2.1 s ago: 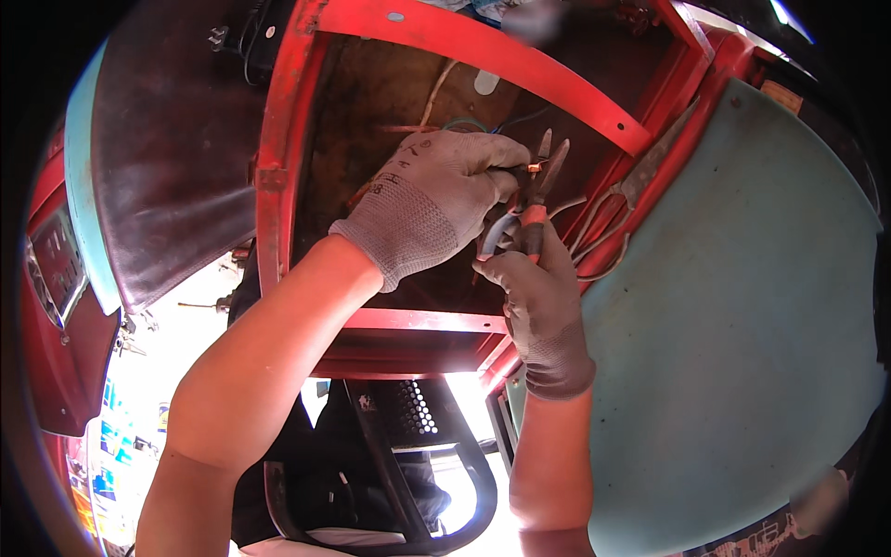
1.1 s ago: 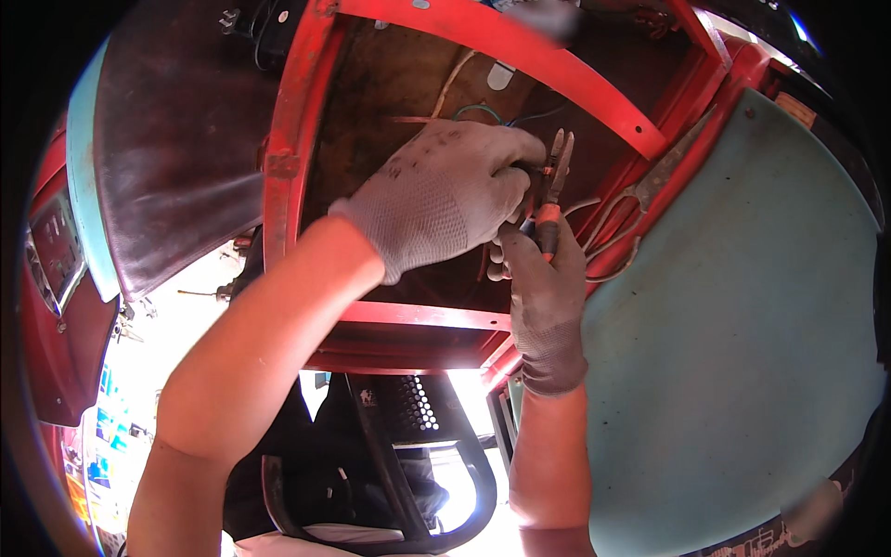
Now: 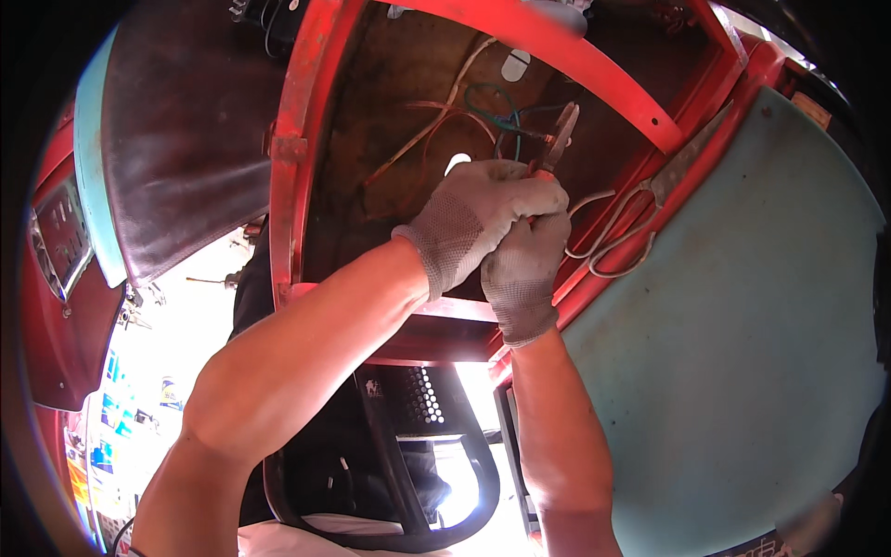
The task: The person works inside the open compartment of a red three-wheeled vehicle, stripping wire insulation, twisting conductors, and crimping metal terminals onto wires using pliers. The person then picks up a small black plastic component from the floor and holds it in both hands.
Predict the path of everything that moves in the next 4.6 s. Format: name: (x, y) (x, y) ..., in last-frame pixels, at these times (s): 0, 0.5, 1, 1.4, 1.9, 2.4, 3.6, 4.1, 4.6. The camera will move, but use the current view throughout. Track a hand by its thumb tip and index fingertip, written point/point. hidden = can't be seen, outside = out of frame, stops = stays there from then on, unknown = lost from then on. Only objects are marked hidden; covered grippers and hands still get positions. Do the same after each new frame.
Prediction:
pliers with red and black handles: (546, 164) (518, 174) (540, 185) (539, 183) (534, 182) (516, 180) (394, 312) (443, 288) hidden
wire with copper ring terminal: (535, 135) (528, 139) (546, 141) (559, 136) (556, 134) (535, 137) (476, 116) (476, 116) hidden
left hand: (532, 226)/(546, 215) (520, 141)/(542, 108) (536, 151)/(545, 142) (543, 154)/(549, 148) (536, 149)/(539, 143) (507, 150)/(513, 140) (144, 278)/(170, 255) (182, 306)/(192, 307) (145, 471)/(146, 445)
right hand: (500, 196)/(501, 187) (502, 205)/(502, 186) (519, 232)/(515, 200) (512, 225)/(521, 177) (508, 221)/(510, 192) (488, 210)/(493, 192) (434, 492)/(415, 474) (447, 433)/(432, 423) (295, 416)/(289, 400)

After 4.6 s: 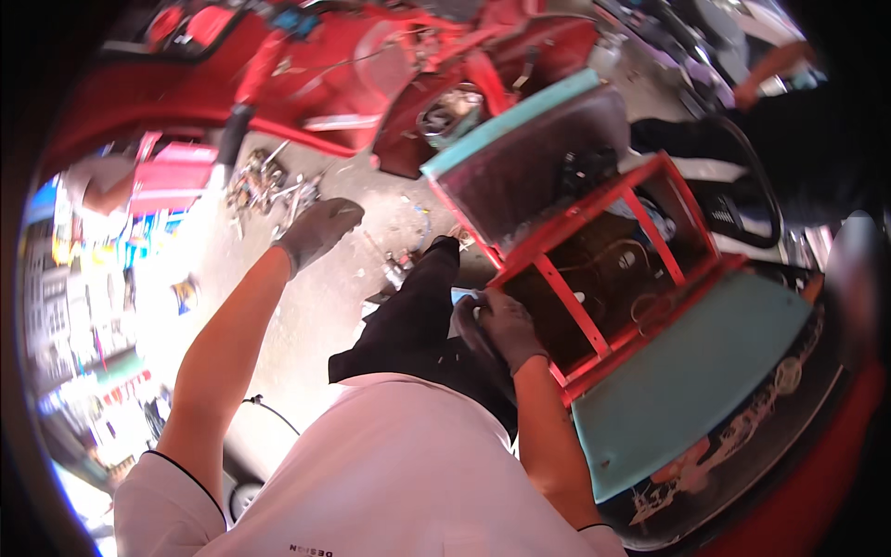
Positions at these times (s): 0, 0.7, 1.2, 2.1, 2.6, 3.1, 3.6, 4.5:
black electrical tape roll: hidden hidden hidden hidden hidden (265, 167) (265, 167) (239, 210)
left hand: (357, 217)/(358, 219) (313, 377)/(316, 383) (272, 273)/(280, 273) (174, 283)/(178, 279) (189, 292)/(194, 303) (190, 311)/(193, 316) (183, 256)/(186, 258) (132, 211)/(132, 201)
right hand: (487, 305)/(488, 298) (521, 297)/(530, 295) (425, 237)/(437, 236) (288, 215)/(290, 222) (251, 186)/(257, 190) (289, 186)/(298, 174) (286, 184)/(290, 175) (130, 224)/(134, 218)

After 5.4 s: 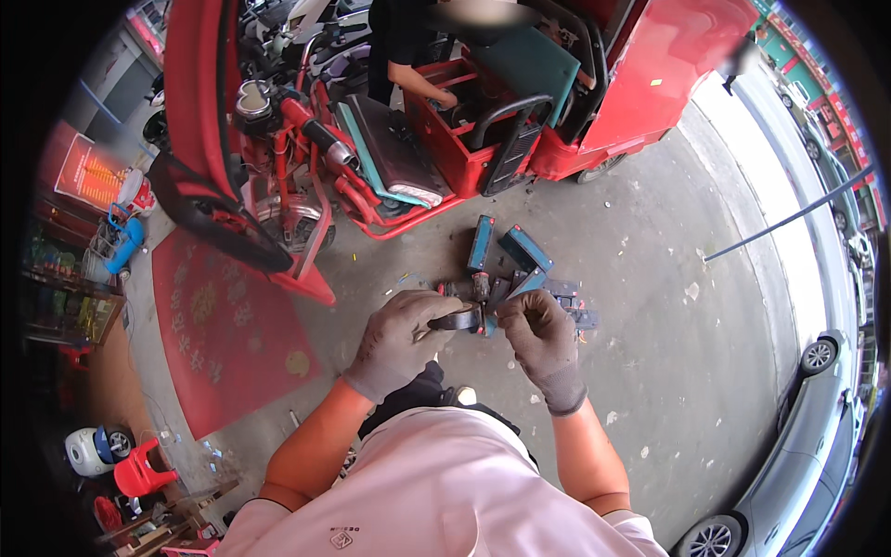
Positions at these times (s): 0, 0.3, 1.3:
black electrical tape roll: (457, 320) (491, 291) (565, 239)
left hand: (447, 337)/(459, 309) (507, 262)/(528, 238) (597, 164)/(605, 159)
right hand: (501, 323)/(502, 321) (539, 266)/(543, 255) (628, 182)/(626, 183)

